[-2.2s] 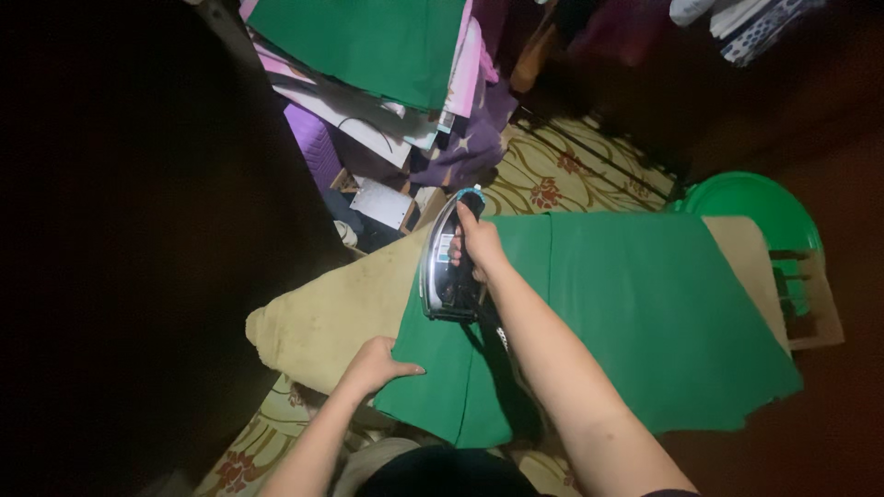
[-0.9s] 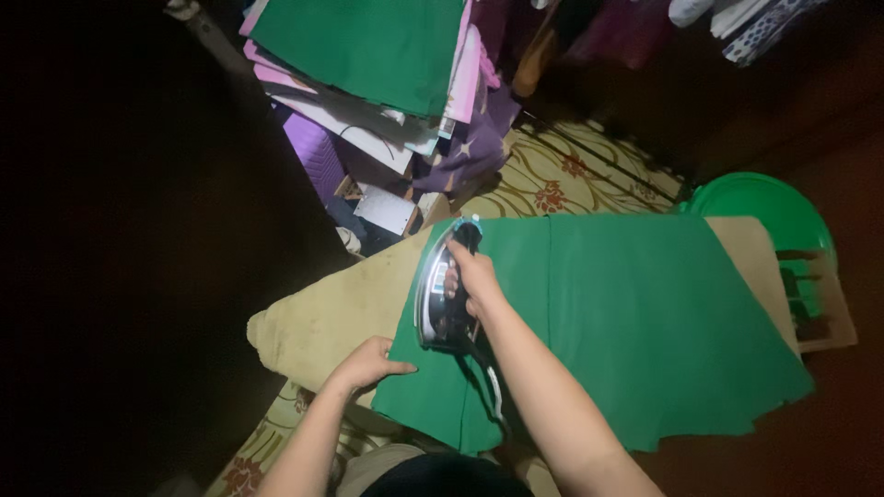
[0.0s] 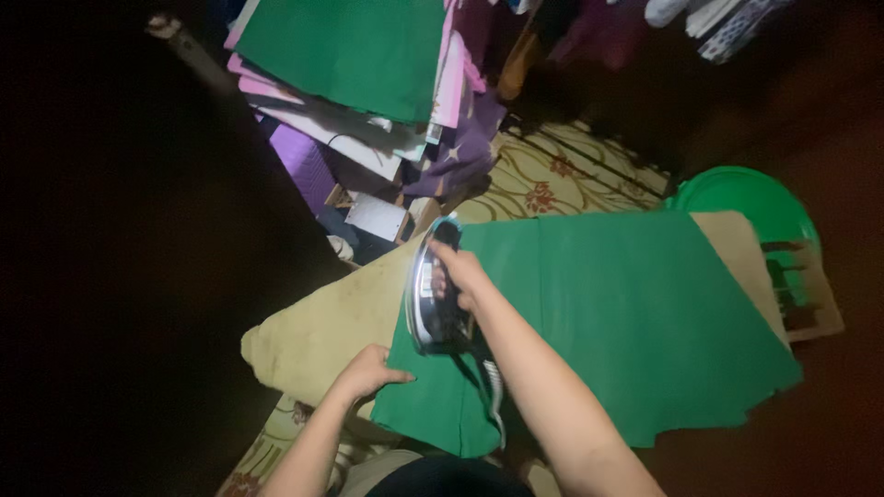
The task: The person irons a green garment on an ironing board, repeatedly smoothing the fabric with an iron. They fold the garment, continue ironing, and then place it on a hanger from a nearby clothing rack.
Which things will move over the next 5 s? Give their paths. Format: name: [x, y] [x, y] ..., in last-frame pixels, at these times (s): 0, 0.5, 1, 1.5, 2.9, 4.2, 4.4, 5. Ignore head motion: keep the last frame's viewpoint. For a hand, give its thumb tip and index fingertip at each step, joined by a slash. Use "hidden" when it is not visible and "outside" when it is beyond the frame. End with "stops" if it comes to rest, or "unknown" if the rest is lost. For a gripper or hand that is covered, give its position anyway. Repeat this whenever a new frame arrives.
black and silver clothes iron: [438, 290] [502, 317] [488, 276] [461, 278] [501, 317] [560, 386] [627, 377] [633, 286]
left hand: [409, 378]/[411, 371] [409, 378]/[411, 370] [411, 381]/[409, 374] [411, 379]/[410, 372] [407, 373]/[408, 366] [459, 351]/[450, 344] [543, 416]/[542, 386] [552, 450]/[562, 448]
right hand: [430, 243]/[441, 263] [514, 271]/[518, 296] [490, 228]/[499, 253] [455, 229]/[465, 254] [504, 280]/[512, 307] [587, 347]/[575, 382] [662, 341]/[642, 376] [639, 282]/[644, 274]

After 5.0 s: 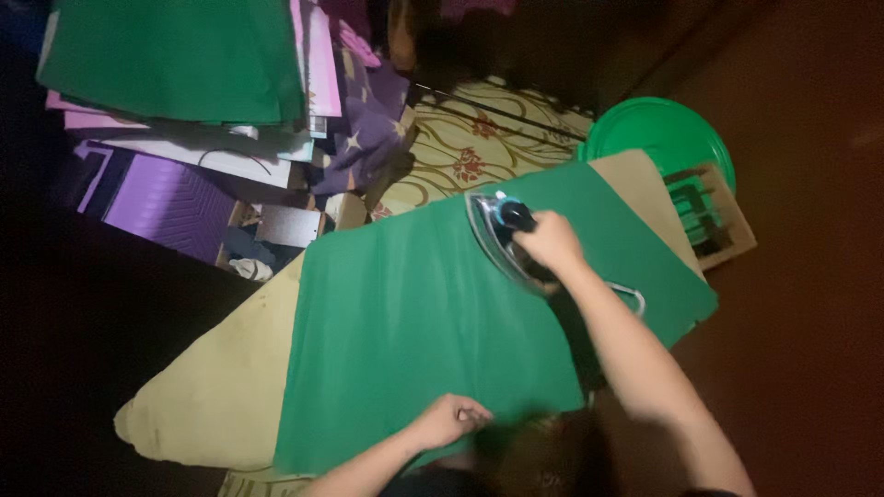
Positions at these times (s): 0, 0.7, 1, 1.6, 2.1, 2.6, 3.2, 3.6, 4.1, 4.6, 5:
black and silver clothes iron: [514, 243] [522, 266] [524, 303] [511, 286] [514, 314] [512, 260] [534, 312] [589, 300] [723, 197] [720, 202] [712, 194]
green pleated skirt: [483, 304] [499, 301] [493, 290] [492, 303] [495, 294] [501, 292] [509, 287] [509, 285] [519, 290] [519, 290] [490, 291]
left hand: [475, 424]/[487, 418] [476, 413]/[476, 413] [460, 402]/[445, 409] [471, 390]/[458, 415] [483, 408]/[463, 401] [472, 389]/[454, 419] [490, 378]/[456, 398] [496, 369]/[469, 375] [547, 369]/[538, 318] [550, 369]/[533, 322] [413, 248]/[382, 230]
right hand: [516, 238]/[523, 228] [529, 284]/[526, 273] [533, 333]/[527, 318] [500, 288]/[496, 274] [519, 334]/[513, 321] [500, 261]/[495, 246] [532, 326]/[528, 314] [583, 293]/[584, 277] [730, 198]/[734, 187] [713, 181]/[724, 159] [601, 161]/[610, 149]

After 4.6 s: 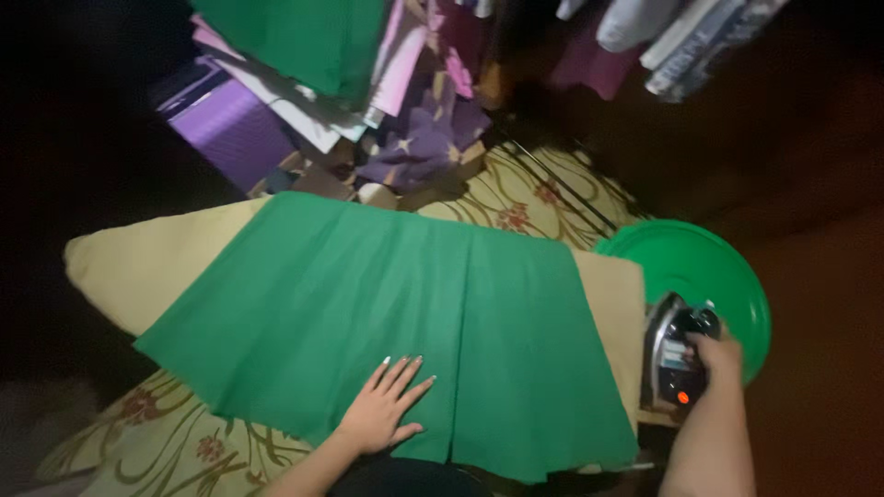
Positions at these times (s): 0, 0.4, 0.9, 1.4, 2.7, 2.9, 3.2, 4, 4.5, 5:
black and silver clothes iron: [682, 356] [663, 335] stops
green pleated skirt: [403, 337] [380, 322] [399, 292] [407, 226] [390, 281] [383, 292] [385, 308] [366, 293] [377, 290] [390, 278]
left hand: [423, 428]/[430, 376] [362, 259]/[344, 232] [342, 203]/[324, 203] [338, 138]/[337, 115] [276, 249]/[265, 252] [207, 241]/[175, 232] [204, 267]/[187, 259] [327, 359]/[346, 347] [365, 203]/[360, 199] [359, 179]/[341, 174]
right hand: [682, 333]/[705, 317] [576, 263]/[593, 256] [527, 234]/[555, 233] [553, 187]/[572, 180] [575, 332]/[617, 331] [559, 358]/[605, 363] [530, 373]/[580, 372] [385, 355]/[405, 307] [358, 359]/[365, 319] [377, 306]/[378, 282]

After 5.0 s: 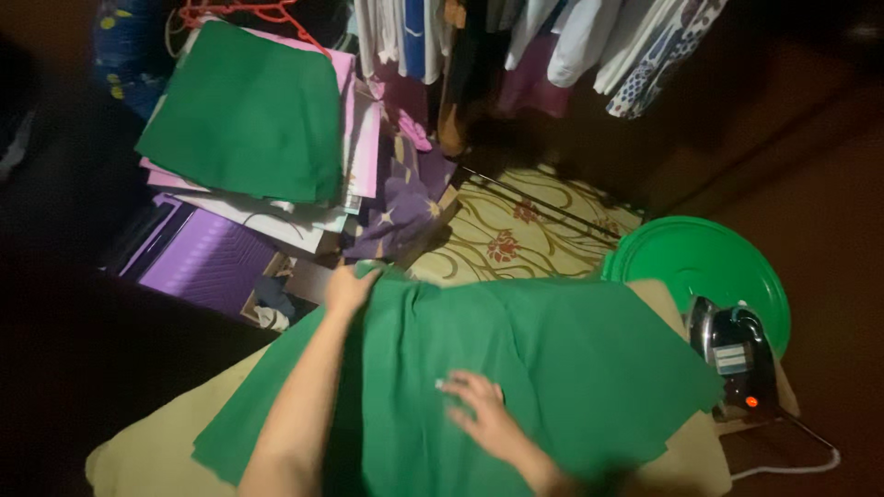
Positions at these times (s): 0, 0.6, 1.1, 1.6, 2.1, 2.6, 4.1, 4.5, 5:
green pleated skirt: [463, 387] [500, 406] [508, 412] [619, 490] [612, 305] [612, 143] [469, 439] [465, 432] [452, 390]
left hand: [378, 272]/[356, 270] [478, 490]/[489, 473] [502, 395]/[542, 378] [560, 451]/[606, 412] [502, 195]/[515, 160] unknown
right hand: [450, 413]/[442, 385] [513, 365]/[523, 343] [526, 427]/[512, 401] [733, 490]/[721, 437] [747, 257]/[740, 209] [810, 218]/[781, 181] outside outside [560, 444]/[560, 423]

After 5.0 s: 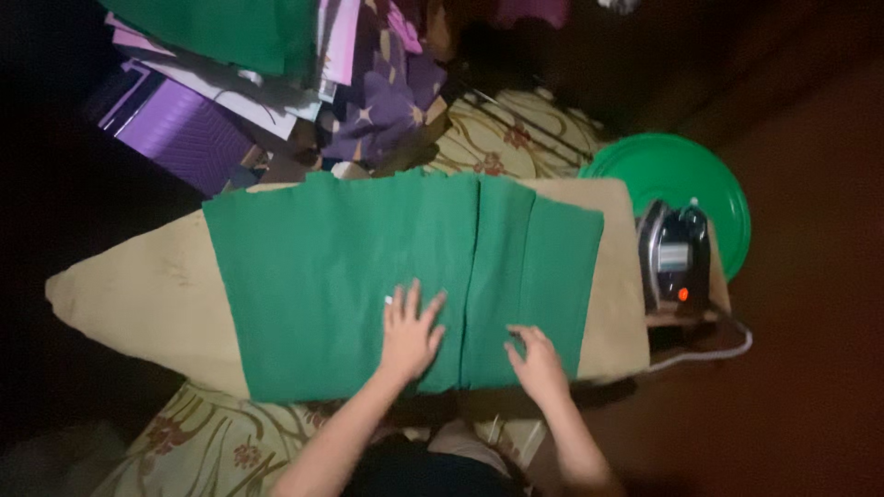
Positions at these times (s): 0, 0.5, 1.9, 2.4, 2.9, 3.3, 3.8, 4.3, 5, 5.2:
green pleated skirt: [407, 290] [420, 292] [437, 279] [416, 282] [417, 281] [421, 278] [428, 272] [435, 275] [430, 264] [425, 256]
left hand: [442, 328]/[436, 294] [404, 221]/[391, 214] [503, 193]/[525, 177] [468, 215]/[465, 193] [429, 183]/[417, 170] [436, 179]/[416, 159] [413, 175]/[406, 165] [425, 175]/[415, 160] [495, 243]/[500, 204] [501, 203]/[500, 174]
right hand: [507, 348]/[511, 330] [466, 224]/[480, 220] [621, 267]/[632, 254] [586, 280]/[590, 275] [578, 258]/[609, 245] [490, 207]/[503, 191] [483, 192]/[487, 172] [489, 195]/[490, 189] [549, 295]/[560, 293] [538, 307]/[544, 314]

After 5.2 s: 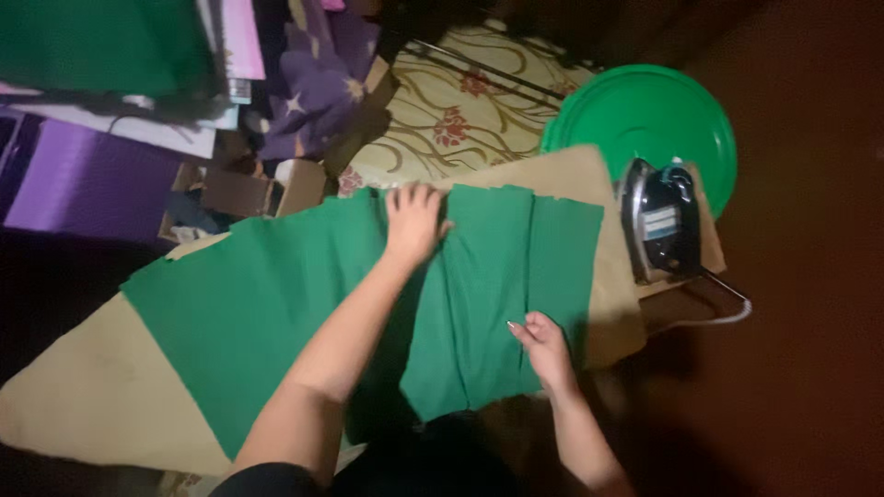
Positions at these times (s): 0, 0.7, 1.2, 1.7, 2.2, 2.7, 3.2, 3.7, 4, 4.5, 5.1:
black and silver clothes iron: [660, 221] [660, 221] [660, 221] [644, 209] [577, 293] [542, 211] [555, 286] [544, 226] [565, 273] [546, 234] [554, 297]
left hand: [448, 225]/[441, 193] [473, 329]/[501, 298] [488, 356]/[522, 330] [527, 254]/[537, 209] [443, 333]/[425, 290] [423, 249]/[400, 208] [463, 221]/[453, 192] [597, 450]/[630, 432] [575, 419]/[610, 393] [440, 277]/[418, 221] [445, 277]/[420, 217]
right hand: [513, 326]/[520, 331] [529, 267]/[539, 252] [551, 242]/[564, 214] [659, 181]/[650, 196] [588, 273]/[590, 279] [548, 171]/[564, 170] [563, 254]/[573, 265] [556, 187]/[566, 195] [580, 238]/[586, 248] [562, 202]/[574, 211] [565, 267]/[576, 271]

